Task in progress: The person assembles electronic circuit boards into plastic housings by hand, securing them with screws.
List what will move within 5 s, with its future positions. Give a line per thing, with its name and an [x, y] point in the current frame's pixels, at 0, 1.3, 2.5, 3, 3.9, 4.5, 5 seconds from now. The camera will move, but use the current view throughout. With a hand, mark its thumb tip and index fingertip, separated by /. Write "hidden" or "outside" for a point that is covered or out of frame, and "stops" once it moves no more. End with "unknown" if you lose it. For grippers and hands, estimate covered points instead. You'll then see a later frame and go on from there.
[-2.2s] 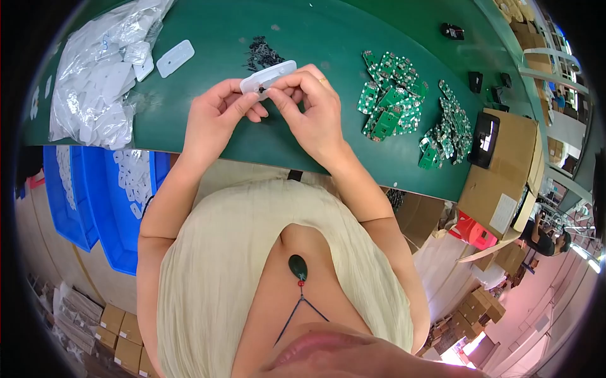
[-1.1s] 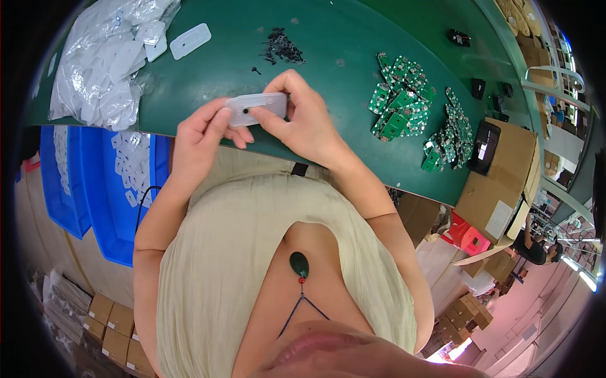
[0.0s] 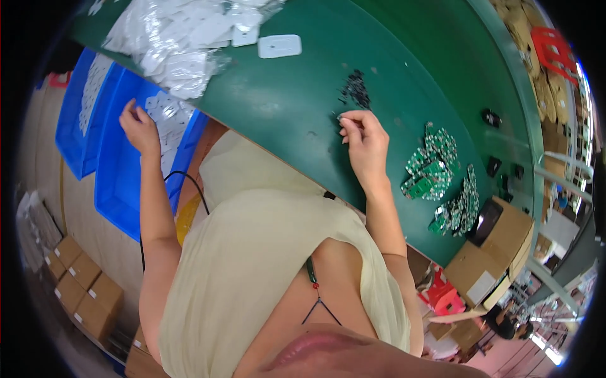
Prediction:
white plastic cover: [279, 46] [334, 121] [301, 137] [157, 140] hidden hidden hidden
small black plastic pin: [339, 118] [331, 129] [294, 137] hidden hidden hidden hidden
small black plastic pin: hidden hidden hidden hidden [349, 120] [360, 126] [328, 123]
left hand: [140, 105]/[136, 99] [324, 132]/[329, 128] [277, 127]/[286, 112] [152, 145]/[151, 142] [219, 27]/[216, 14] [212, 16]/[213, 11] [320, 124]/[328, 116]
right hand: [345, 119]/[345, 118] [338, 134]/[349, 137] [305, 149]/[321, 134] [355, 126]/[360, 122] [353, 124]/[353, 117] [358, 129]/[360, 130] [333, 128]/[340, 128]

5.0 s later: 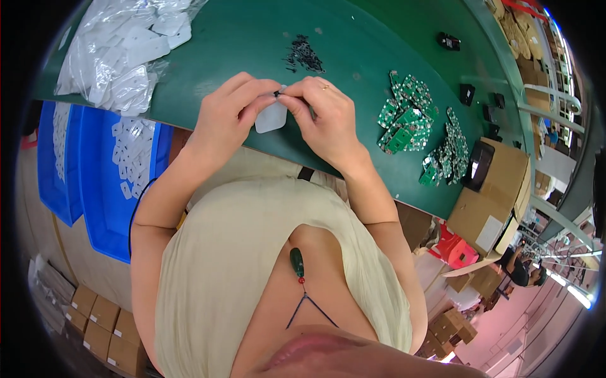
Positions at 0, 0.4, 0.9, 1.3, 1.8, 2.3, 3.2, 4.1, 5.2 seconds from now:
white plastic cover: [271, 113] [277, 102] [280, 91] [274, 99] [268, 117] [121, 158] hidden hidden hidden
small black plastic pin: [276, 94] [282, 97] [275, 97] [272, 101] [259, 118] hidden hidden hidden hidden
small black plastic pin: hidden hidden hidden hidden hidden hidden [298, 85] [287, 90] [284, 98]
left hand: [269, 97]/[274, 86] [269, 99]/[275, 89] [273, 103]/[273, 98] [264, 100]/[261, 101] [246, 115]/[254, 116] [115, 168]/[118, 166] [158, 46]/[166, 25] [277, 95]/[282, 90] [276, 99]/[273, 100]
right hand: [284, 97]/[291, 95] [293, 102]/[297, 100] [280, 102]/[291, 102] [292, 98]/[309, 84] [265, 124]/[278, 117] [294, 75]/[302, 70] [303, 88]/[307, 84] [296, 91]/[304, 88] [291, 101]/[302, 97]

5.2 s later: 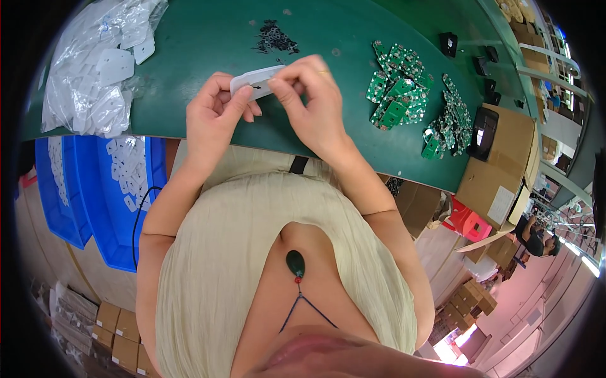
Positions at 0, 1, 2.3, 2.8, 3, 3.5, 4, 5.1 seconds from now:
white plastic cover: [258, 83] [111, 168] hidden hidden hidden hidden hidden hidden
white plastic cover: hidden hidden hidden [227, 70] [242, 66] [246, 80] [215, 112] hidden
small black plastic pin: hidden hidden [289, 74] [226, 78] [242, 77] [247, 84] [209, 116] hidden
black plastic housing: outside outside outside hidden hidden hidden hidden [395, 0]
left hand: [250, 90]/[248, 91] [106, 178]/[109, 173] [153, 51]/[137, 42] [204, 65]/[213, 64] [231, 77]/[236, 68] [237, 87]/[239, 86] [191, 121]/[205, 113] [106, 116]/[95, 100]
right hand: [266, 89]/[276, 83] [284, 64]/[293, 54] [296, 76]/[297, 75] [239, 77]/[246, 74] [252, 74]/[262, 72] [249, 91]/[267, 79] [220, 120]/[230, 100] [325, 7]/outside

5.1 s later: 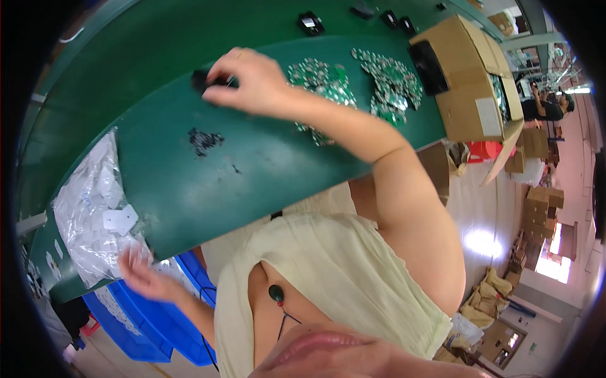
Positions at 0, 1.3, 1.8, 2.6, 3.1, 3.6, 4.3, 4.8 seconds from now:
black plastic housing: [213, 82] [252, 128] [243, 127] [249, 140] [251, 142] [254, 143] [257, 171] [258, 178]
green circuit board: hidden [295, 75] [257, 125] [256, 124] [257, 125] [261, 124] [265, 157] [271, 167]
left hand: [133, 260]/[119, 253] [252, 124]/[253, 108] [247, 124]/[243, 106] [252, 129]/[249, 112] [253, 130]/[251, 114] [262, 134]/[255, 113] [263, 148]/[272, 146] [272, 158]/[278, 160]
right hand: [211, 96]/[217, 79] [292, 74]/[296, 60] [277, 120]/[280, 115] [273, 125]/[278, 118] [274, 126]/[278, 121] [276, 125]/[282, 122] [265, 149]/[260, 141] [262, 153]/[257, 147]

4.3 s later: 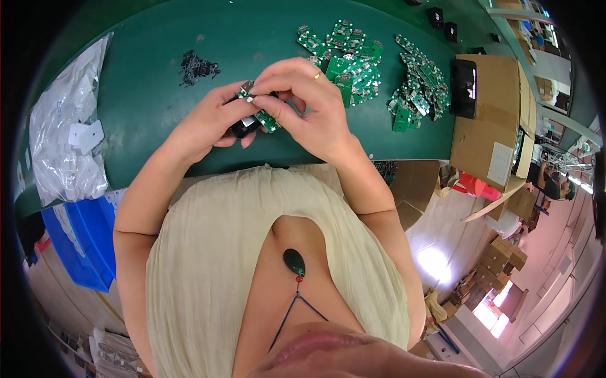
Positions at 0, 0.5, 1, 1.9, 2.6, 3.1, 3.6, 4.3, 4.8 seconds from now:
black plastic housing: [244, 121] [242, 130] [235, 131] [234, 161] [236, 170] [239, 174] stops
green circuit board: [259, 107] [261, 121] [256, 121] [253, 151] [252, 161] [254, 163] stops
left hand: [260, 97]/[270, 98] [266, 111]/[272, 115] [256, 114]/[261, 113] [251, 139]/[260, 137] [244, 141]/[259, 141] [249, 147]/[259, 145] [248, 149]/[258, 144] [251, 147]/[260, 154] [250, 151]/[255, 149]
right hand: [262, 98]/[260, 88] [257, 102]/[254, 93] [261, 98]/[260, 90] [271, 146]/[270, 139] [271, 159]/[260, 152] [270, 160]/[265, 153] [273, 157]/[266, 152] [270, 162]/[266, 156] [271, 158]/[276, 154]

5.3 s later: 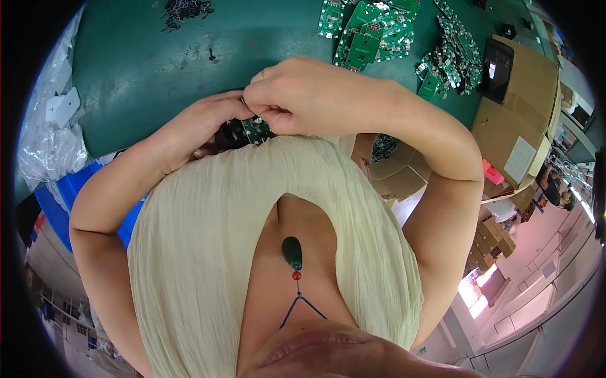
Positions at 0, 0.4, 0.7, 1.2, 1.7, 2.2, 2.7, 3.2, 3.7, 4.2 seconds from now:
black plastic housing: [230, 133] [229, 134] [232, 136] [227, 113] [239, 71] [244, 69] [246, 72] [246, 76] [245, 76] [246, 87]
green circuit board: [253, 124] [252, 128] [257, 128] [249, 97] [267, 64] [270, 63] [273, 68] [272, 73] [270, 73] [267, 88]
left hand: [248, 106]/[259, 104] [250, 102]/[262, 105] [248, 107]/[259, 107] [246, 88]/[257, 66] [270, 67]/[281, 36] [264, 71]/[283, 23] [269, 76]/[288, 31] [268, 77]/[286, 34] [271, 76]/[282, 39] [267, 89]/[282, 61]
right hand: [273, 114]/[277, 109] [275, 116]/[271, 110] [271, 115]/[271, 108] [271, 88]/[274, 87] [296, 59]/[298, 52] [295, 78]/[300, 67] [298, 80]/[295, 69] [302, 88]/[297, 75] [299, 90]/[293, 79] [294, 99]/[288, 92]

